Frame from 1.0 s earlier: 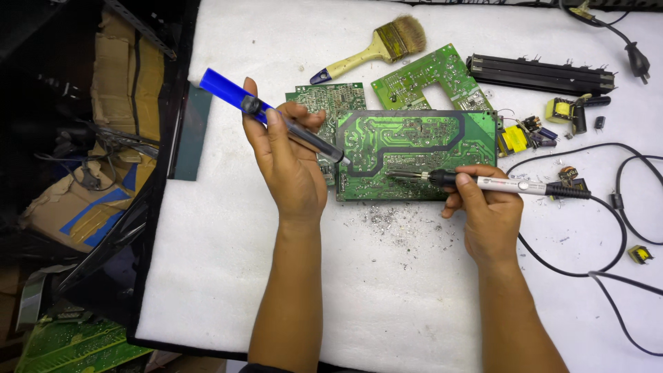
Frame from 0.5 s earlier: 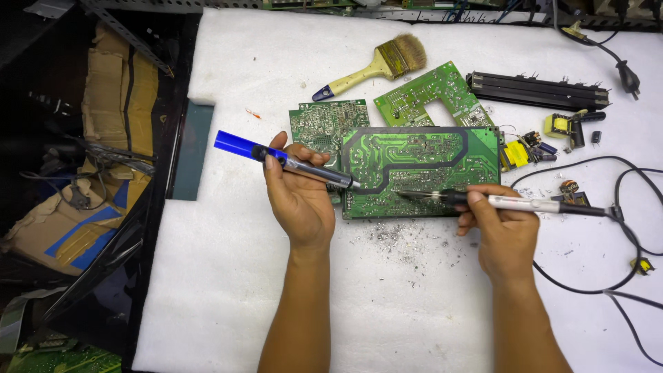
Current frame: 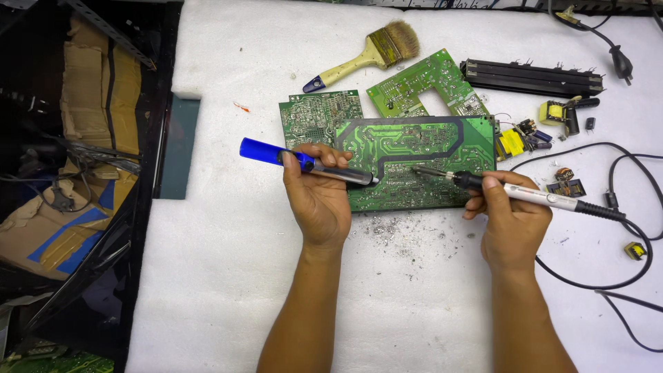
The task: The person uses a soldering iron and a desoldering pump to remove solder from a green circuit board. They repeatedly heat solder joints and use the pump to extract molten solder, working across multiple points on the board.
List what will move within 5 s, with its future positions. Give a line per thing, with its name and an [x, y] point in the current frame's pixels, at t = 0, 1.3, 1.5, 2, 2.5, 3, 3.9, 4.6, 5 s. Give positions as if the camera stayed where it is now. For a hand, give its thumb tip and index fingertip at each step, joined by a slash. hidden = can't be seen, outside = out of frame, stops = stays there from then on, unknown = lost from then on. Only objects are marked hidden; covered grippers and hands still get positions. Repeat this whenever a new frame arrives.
blue and silver desoldering pump: [309, 165] [327, 162] [326, 162] [328, 161] [330, 158] [331, 158] [356, 157] [304, 178] [302, 169]
white and black soldering iron: [515, 192] [505, 192] [505, 191] [504, 192] [502, 189] [496, 197] [526, 182] [510, 186] [506, 185]
left hand: [284, 156]/[314, 153] [307, 154]/[335, 150] [307, 154]/[334, 150] [309, 154]/[336, 149] [317, 152]/[341, 148] [321, 152]/[343, 148] [370, 163]/[378, 147] [231, 170]/[306, 192] [275, 151]/[292, 132]
right hand: [486, 179]/[483, 177] [478, 180]/[473, 183] [478, 180]/[474, 182] [475, 183]/[471, 184] [464, 182]/[462, 180] [457, 191]/[454, 182] [495, 174]/[490, 168] [483, 176]/[475, 175] [478, 176]/[472, 174]

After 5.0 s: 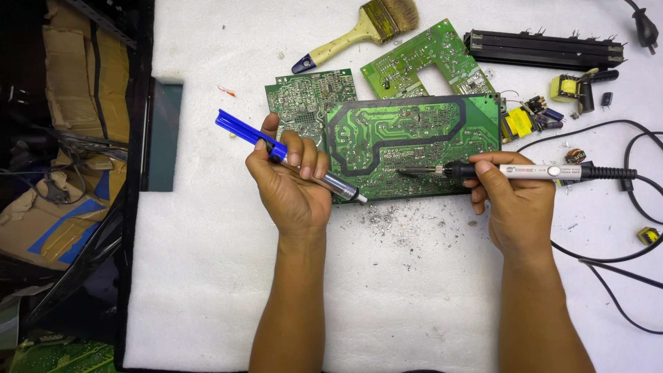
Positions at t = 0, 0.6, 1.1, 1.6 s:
blue and silver desoldering pump: [291, 159] [311, 147] [324, 145] [329, 145]
white and black soldering iron: [512, 171] [509, 172] [506, 177] [501, 186]
left hand: [260, 140]/[278, 119] [287, 143]/[314, 121] [316, 146]/[331, 122] [325, 147]/[336, 121]
right hand: [481, 161]/[476, 159] [480, 162]/[474, 160] [465, 170]/[462, 167] [458, 177]/[454, 171]

